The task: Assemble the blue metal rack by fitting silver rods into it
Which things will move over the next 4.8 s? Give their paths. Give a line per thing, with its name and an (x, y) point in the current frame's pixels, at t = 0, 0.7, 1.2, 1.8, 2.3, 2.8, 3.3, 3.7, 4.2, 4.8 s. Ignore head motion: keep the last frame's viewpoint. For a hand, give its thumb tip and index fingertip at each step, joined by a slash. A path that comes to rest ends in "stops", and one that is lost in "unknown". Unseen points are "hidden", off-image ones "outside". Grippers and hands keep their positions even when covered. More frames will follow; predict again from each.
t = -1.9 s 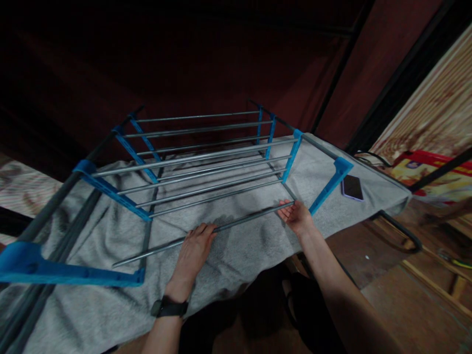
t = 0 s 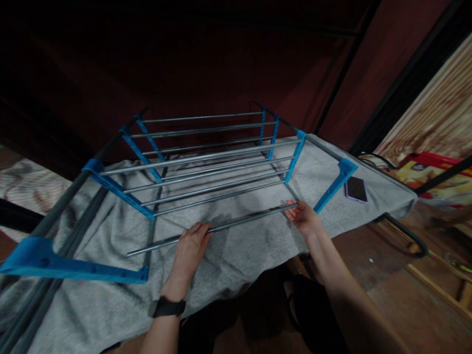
silver metal rod: (221, 227) (223, 226) (229, 224) (233, 224) (237, 221) (240, 220) (240, 220) (239, 220) (235, 226) (235, 228)
left hand: (210, 233)/(212, 230) (206, 234)/(209, 232) (212, 233)/(214, 229) (205, 236)/(208, 233) (197, 238)/(200, 235) (185, 239)/(187, 237) (185, 242)/(188, 239) (191, 240)/(193, 238) (213, 239)/(217, 236) (219, 239)/(223, 236)
right hand: (296, 205)/(296, 202) (297, 204)/(298, 201) (282, 208)/(282, 203) (283, 207)/(283, 204) (288, 204)/(290, 202) (292, 203)/(294, 201) (290, 204)/(292, 202) (283, 207)/(285, 203) (275, 209)/(276, 205) (281, 208)/(282, 205)

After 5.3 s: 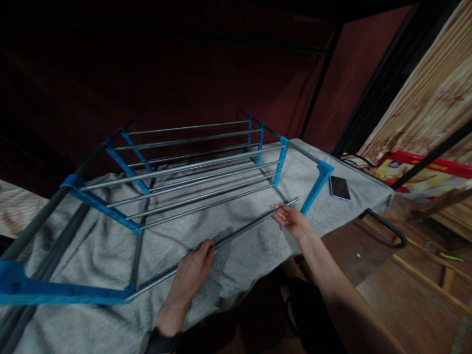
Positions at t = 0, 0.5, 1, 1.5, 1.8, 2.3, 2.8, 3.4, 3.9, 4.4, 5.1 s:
silver metal rod: (229, 239) (225, 246) (220, 249) (222, 251) (222, 251) (218, 253) (216, 254) (215, 252) (215, 250) (217, 251) (220, 252)
left hand: (212, 252)/(215, 249) (211, 259)/(212, 255) (211, 258)/(213, 255) (211, 261)/(213, 258) (212, 262)/(214, 259) (209, 263)/(212, 258) (208, 263)/(211, 258) (205, 260)/(208, 256) (208, 258)/(210, 256) (210, 258)/(213, 254) (214, 259)/(216, 255)
right hand: (280, 208)/(281, 205) (279, 211)/(280, 209) (278, 214)/(279, 212) (280, 218)/(281, 217) (279, 219)/(279, 217) (277, 219)/(278, 217) (277, 221)/(277, 217) (274, 218)/(275, 217) (273, 219)/(274, 217) (275, 220)/(276, 218) (278, 221)/(278, 219)

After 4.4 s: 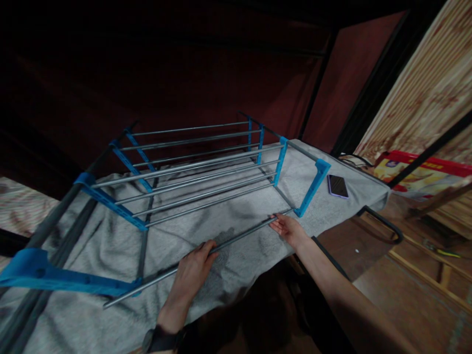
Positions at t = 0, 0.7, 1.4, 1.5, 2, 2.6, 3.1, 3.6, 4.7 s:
silver metal rod: (220, 246) (223, 247) (223, 247) (223, 247) (226, 246) (224, 244) (232, 242) (231, 240) (229, 236)

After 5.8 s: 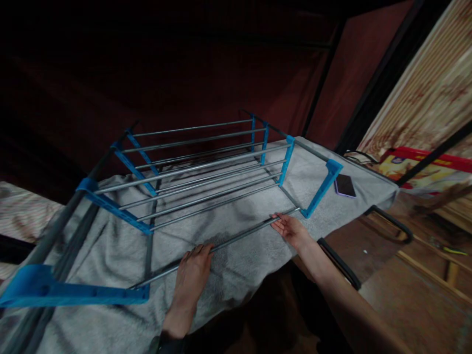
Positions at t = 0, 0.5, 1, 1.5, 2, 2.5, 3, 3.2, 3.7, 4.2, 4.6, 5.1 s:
silver metal rod: (227, 242) (232, 238) (232, 233) (232, 237) (230, 239) (223, 241) (225, 241) stops
left hand: (208, 254)/(214, 248) (214, 249)/(218, 243) (214, 244)/(221, 238) (213, 246)/(222, 240) (211, 247)/(218, 242) (206, 249)/(215, 242) (210, 248)/(217, 242) (210, 249)/(217, 242) (208, 251)/(216, 243) (211, 250)/(220, 243) stops

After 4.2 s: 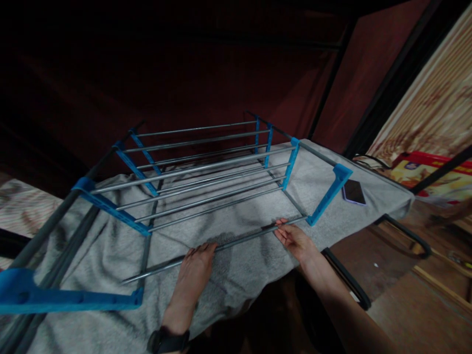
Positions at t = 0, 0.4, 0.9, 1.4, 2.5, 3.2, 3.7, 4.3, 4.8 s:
left hand: (208, 255)/(218, 248) (207, 255)/(216, 248) (207, 258)/(217, 251) (209, 257)/(218, 251) (212, 256)/(217, 249) (218, 255)/(221, 251) (220, 255)/(222, 253) stops
right hand: (278, 228)/(283, 222) (278, 227)/(283, 221) (277, 230)/(282, 223) (278, 228)/(283, 222) (282, 225)/(283, 221) (285, 226)/(284, 223) stops

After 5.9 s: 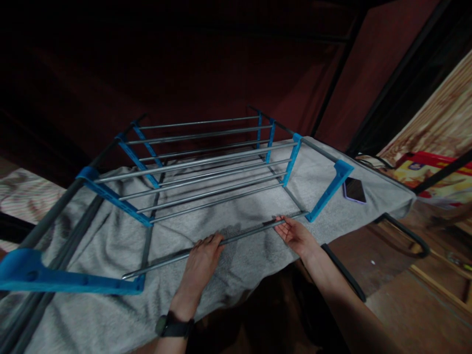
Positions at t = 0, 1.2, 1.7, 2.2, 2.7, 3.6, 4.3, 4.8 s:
silver metal rod: (226, 241) (234, 240) (238, 238) (239, 238) (235, 237) (233, 238) (234, 240) (237, 231)
left hand: (220, 246)/(224, 243) (216, 249)/(222, 246) (214, 252)/(225, 243) (214, 252)/(226, 245) (217, 248)/(224, 241) (222, 248)/(225, 243) (225, 250)/(228, 245) (232, 246)/(235, 239)
right hand: (282, 220)/(284, 217) (285, 217)/(286, 215) (282, 220)/(282, 216) (281, 218)/(282, 216) (279, 220)/(281, 215) (276, 219)/(278, 214) (271, 215)/(271, 214) (269, 214)/(272, 216)

